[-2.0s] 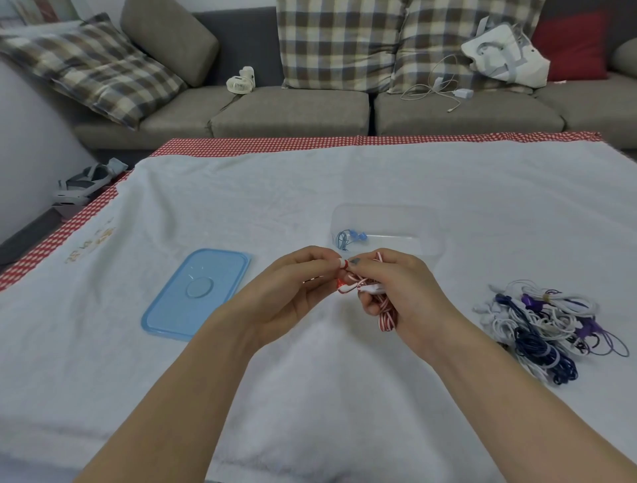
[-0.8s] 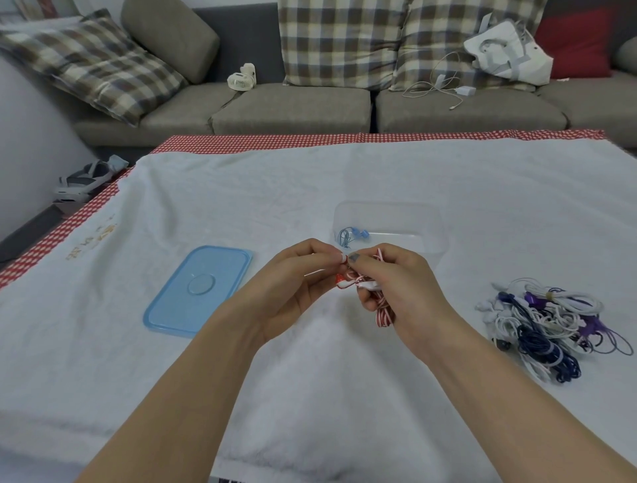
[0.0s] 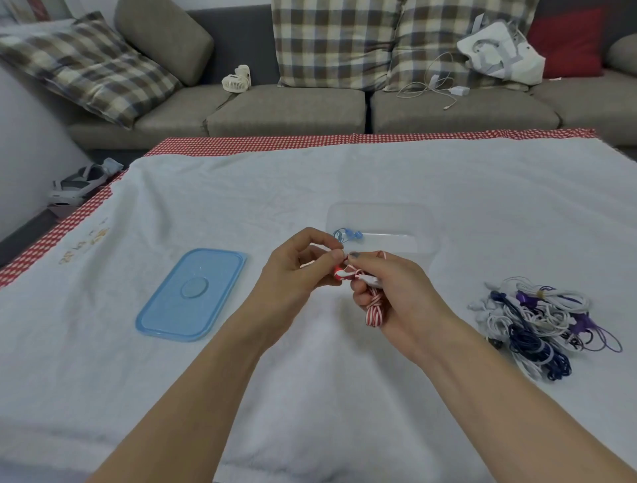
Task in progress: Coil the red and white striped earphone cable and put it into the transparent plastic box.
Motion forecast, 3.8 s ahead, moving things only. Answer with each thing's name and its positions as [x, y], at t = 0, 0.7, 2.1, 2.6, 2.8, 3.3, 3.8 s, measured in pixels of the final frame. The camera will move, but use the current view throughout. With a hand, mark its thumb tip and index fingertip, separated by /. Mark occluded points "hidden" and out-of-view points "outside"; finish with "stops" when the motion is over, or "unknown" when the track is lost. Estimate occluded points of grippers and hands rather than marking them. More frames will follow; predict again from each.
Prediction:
left hand: [339, 252]/[342, 253] [336, 255]/[341, 261] [332, 258]/[333, 254] [331, 259]/[324, 253] [329, 261]/[326, 254] [330, 260]/[331, 256] [330, 259]/[332, 258]
right hand: [345, 259]/[348, 262] [343, 257]/[339, 261] [346, 253]/[344, 248] [346, 256]/[343, 252] [343, 256]/[341, 254] [342, 258]/[342, 264] [345, 259]/[340, 266]

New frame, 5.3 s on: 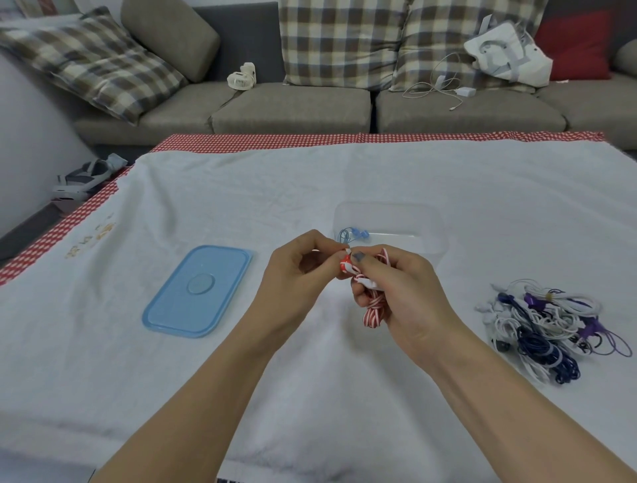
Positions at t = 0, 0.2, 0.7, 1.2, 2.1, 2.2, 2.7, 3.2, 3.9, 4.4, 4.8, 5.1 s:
red and white striped earphones: [371, 289] [369, 290] [371, 288] [370, 290] [372, 289] [371, 289] [371, 287] [369, 286] [370, 284] [371, 296] [367, 308] [364, 307]
left hand: [343, 253]/[346, 259] [345, 256]/[343, 259] [333, 255]/[345, 256] [344, 262]/[344, 256] [340, 262]/[339, 260] [340, 261]/[338, 260] [331, 259]/[339, 256] [339, 257]/[340, 256] [318, 246]/[334, 249] [335, 271]/[343, 272] [338, 273]/[340, 275] [327, 276]/[336, 269]
right hand: [353, 254]/[343, 263] [353, 255]/[339, 263] [352, 260]/[346, 264] [350, 261]/[343, 270] [347, 262]/[343, 256] [346, 261]/[341, 257] [350, 254]/[346, 253] [352, 255]/[347, 253] [354, 252]/[352, 248] [350, 266]/[352, 242] [346, 278]/[342, 269] [338, 275]/[339, 272]

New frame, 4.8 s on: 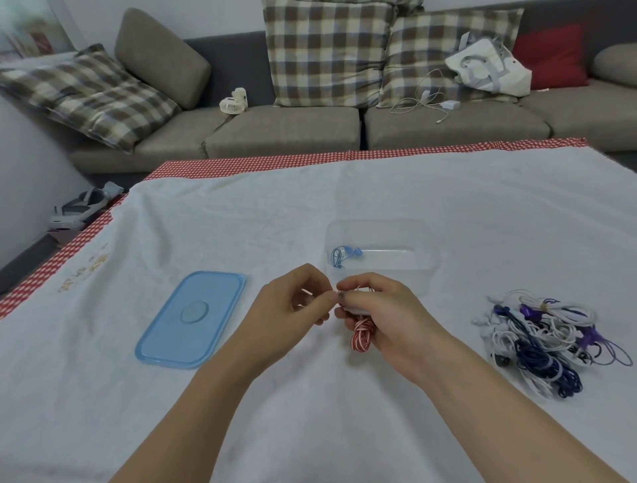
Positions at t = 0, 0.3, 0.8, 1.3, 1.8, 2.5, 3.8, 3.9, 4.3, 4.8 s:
red and white striped earphones: [361, 329] [359, 328] [362, 326] [364, 323] [373, 320] [375, 319] [365, 322] [365, 320] [360, 318] [357, 315]
left hand: [331, 295]/[332, 297] [320, 298]/[328, 291] [298, 323]/[303, 318] [323, 298]/[327, 297] [337, 296]/[340, 289] [336, 290]/[342, 286] [330, 290]/[326, 288] [331, 284]/[328, 284] [334, 279]/[333, 285] [334, 281]/[334, 283]
right hand: [339, 299]/[335, 290] [331, 297]/[332, 294] [342, 301]/[331, 295] [348, 294]/[335, 290] [351, 287]/[345, 286] [352, 286]/[347, 288] [336, 285]/[338, 291] [340, 281]/[342, 288] [340, 277]/[338, 286] [342, 270]/[332, 280]

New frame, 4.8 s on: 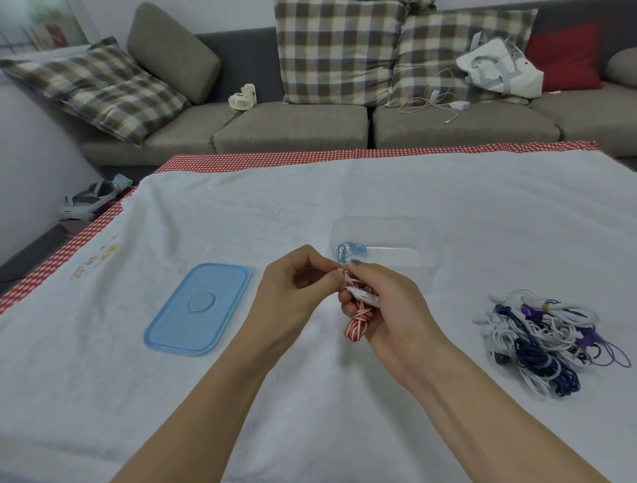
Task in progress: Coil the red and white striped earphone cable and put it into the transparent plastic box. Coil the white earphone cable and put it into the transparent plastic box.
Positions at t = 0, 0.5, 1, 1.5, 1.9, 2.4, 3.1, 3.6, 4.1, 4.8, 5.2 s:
red and white striped earphones: [359, 309] [364, 311] [369, 309] [365, 306] [368, 230] [354, 252] stops
white earphones: hidden hidden hidden hidden hidden hidden hidden hidden [421, 304] [380, 298] [391, 306]
left hand: [338, 275]/[339, 277] [344, 281]/[342, 277] [343, 272]/[346, 272] [335, 264]/[339, 271] [320, 247]/[335, 242] [335, 256]/[332, 242] [402, 349]/[403, 333] [400, 343]/[399, 328] [431, 325]/[426, 301] [374, 331]/[363, 331] [340, 316]/[337, 326]
right hand: [346, 264]/[336, 273] [347, 270]/[338, 277] [350, 273]/[344, 271] [351, 266]/[339, 275] [358, 187]/[352, 206] [362, 203]/[362, 223] [513, 339]/[500, 314] [510, 323]/[505, 319] [440, 280]/[435, 278] [382, 285]/[380, 286] [390, 298]/[388, 294]

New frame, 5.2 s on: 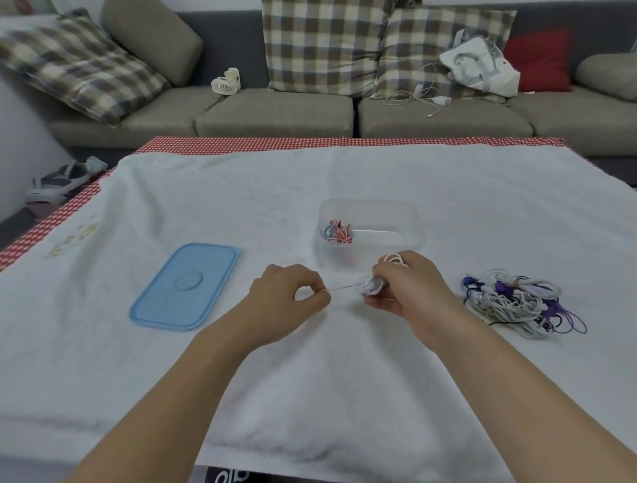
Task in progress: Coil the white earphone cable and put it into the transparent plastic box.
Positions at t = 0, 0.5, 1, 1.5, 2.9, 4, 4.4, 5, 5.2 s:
white earphones: [376, 281] [315, 286] [333, 288] [330, 293] [358, 307] [365, 312] [363, 310] stops
left hand: [328, 290]/[326, 300] [312, 268]/[315, 291] [267, 265]/[279, 277] [272, 308]/[272, 298] [319, 269]/[320, 269] [333, 255]/[334, 257] [333, 253]/[339, 255] [333, 244]/[348, 246] [329, 240]/[342, 248]
right hand: [375, 274]/[373, 270] [332, 290]/[315, 254] [324, 283]/[316, 286] [321, 293]/[302, 293] [339, 264]/[334, 259] [346, 262]/[340, 256] [344, 260]/[339, 255] [345, 251]/[338, 248] [343, 250]/[337, 248]

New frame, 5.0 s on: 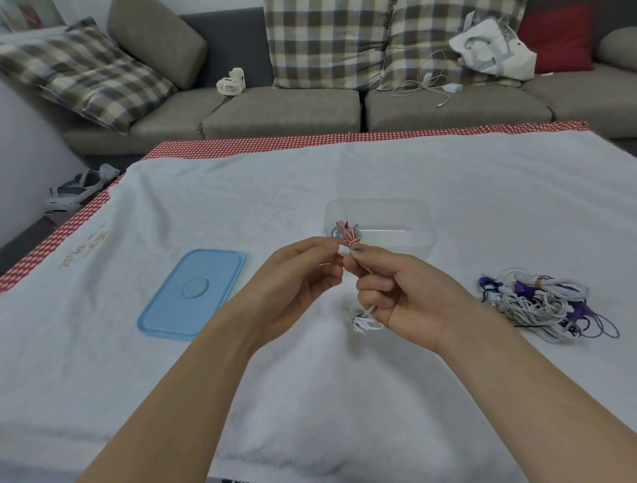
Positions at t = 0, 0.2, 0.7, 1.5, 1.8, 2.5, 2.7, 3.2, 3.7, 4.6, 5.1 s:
white earphones: [366, 318] [367, 317] [390, 328] [384, 325] [387, 327] [385, 320] [384, 320] [379, 319] [362, 313] [352, 266] [374, 185]
left hand: [339, 249]/[354, 251] [334, 244]/[348, 252] [280, 293]/[286, 294] [318, 290]/[317, 292] [324, 296]/[323, 295] [341, 267]/[347, 273] [339, 275]/[346, 272] [345, 262]/[349, 260] [348, 249]/[356, 254] [350, 248]/[347, 252] [320, 193]/[329, 197]
right hand: [351, 255]/[344, 253] [349, 254]/[342, 253] [352, 281]/[343, 276] [354, 268]/[349, 270] [359, 277]/[352, 276] [362, 264]/[358, 266] [359, 264]/[358, 267] [363, 262]/[359, 264] [359, 256]/[358, 257] [374, 259]/[363, 239] [365, 185]/[374, 193]

